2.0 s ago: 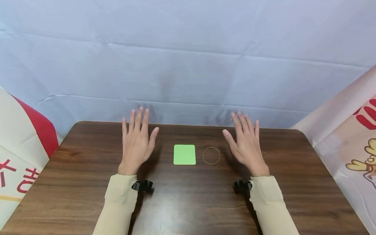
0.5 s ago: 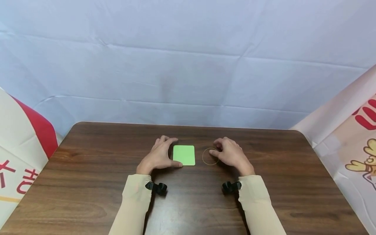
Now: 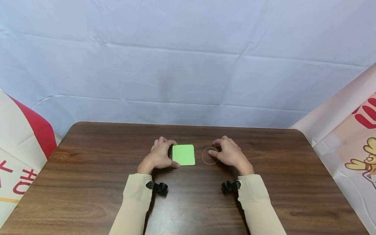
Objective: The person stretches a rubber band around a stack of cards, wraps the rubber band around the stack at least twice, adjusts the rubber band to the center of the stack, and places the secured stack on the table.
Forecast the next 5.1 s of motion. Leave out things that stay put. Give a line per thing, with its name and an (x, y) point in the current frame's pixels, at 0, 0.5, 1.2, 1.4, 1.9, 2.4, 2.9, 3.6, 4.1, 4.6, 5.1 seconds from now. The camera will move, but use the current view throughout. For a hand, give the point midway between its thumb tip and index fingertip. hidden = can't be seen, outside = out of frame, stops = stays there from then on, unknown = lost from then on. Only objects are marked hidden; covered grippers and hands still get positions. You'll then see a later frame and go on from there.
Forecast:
stack of green square cards: (183, 155) (184, 155) (186, 148) (186, 148) (186, 149) (186, 149) (186, 149) (185, 147) (180, 139) (179, 135) (180, 134)
yellow rubber band: (210, 155) (210, 155) (209, 157) (208, 157) (209, 157) (210, 158) (209, 159) (213, 139) (222, 130) (222, 125) (222, 124)
left hand: (183, 154) (183, 155) (184, 145) (184, 146) (183, 148) (184, 148) (185, 149) (184, 147) (179, 141) (178, 137) (179, 135)
right hand: (215, 148) (215, 148) (218, 152) (218, 153) (219, 151) (215, 153) (214, 156) (217, 137) (226, 124) stops

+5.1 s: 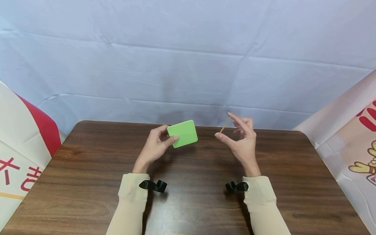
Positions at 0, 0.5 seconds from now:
yellow rubber band: (225, 125) (212, 134)
right hand: (227, 124) (215, 134)

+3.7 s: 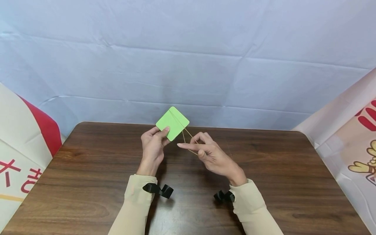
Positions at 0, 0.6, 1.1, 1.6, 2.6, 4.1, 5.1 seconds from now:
stack of green square cards: (173, 123) (171, 124) (171, 122) (172, 121) (174, 126) (186, 152) (188, 152)
yellow rubber band: (184, 131) (183, 129) (183, 129) (183, 126) (186, 131) (195, 155) (196, 156)
left hand: (173, 125) (173, 125) (172, 124) (173, 123) (173, 126) (184, 151) (187, 152)
right hand: (192, 150) (191, 142) (197, 135) (200, 133) (202, 141) (201, 153) (201, 155)

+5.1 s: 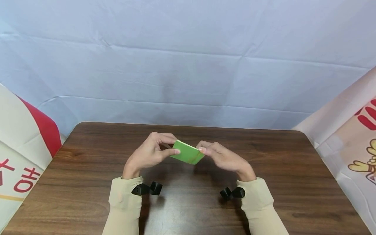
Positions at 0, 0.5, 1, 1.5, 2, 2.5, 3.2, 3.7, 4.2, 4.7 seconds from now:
stack of green square cards: (187, 152) (187, 151) (187, 142) (191, 140) (193, 143) (193, 143) (194, 142) (194, 143) stops
yellow rubber band: (196, 155) (193, 154) (194, 142) (198, 141) (200, 143) (200, 143) (199, 143) (200, 143) (201, 143) (202, 145)
left hand: (186, 152) (187, 150) (185, 140) (188, 134) (189, 144) (191, 143) stops
right hand: (201, 155) (202, 150) (201, 141) (202, 143) (204, 144) (203, 144) (202, 144) (204, 144) (204, 145) (207, 147)

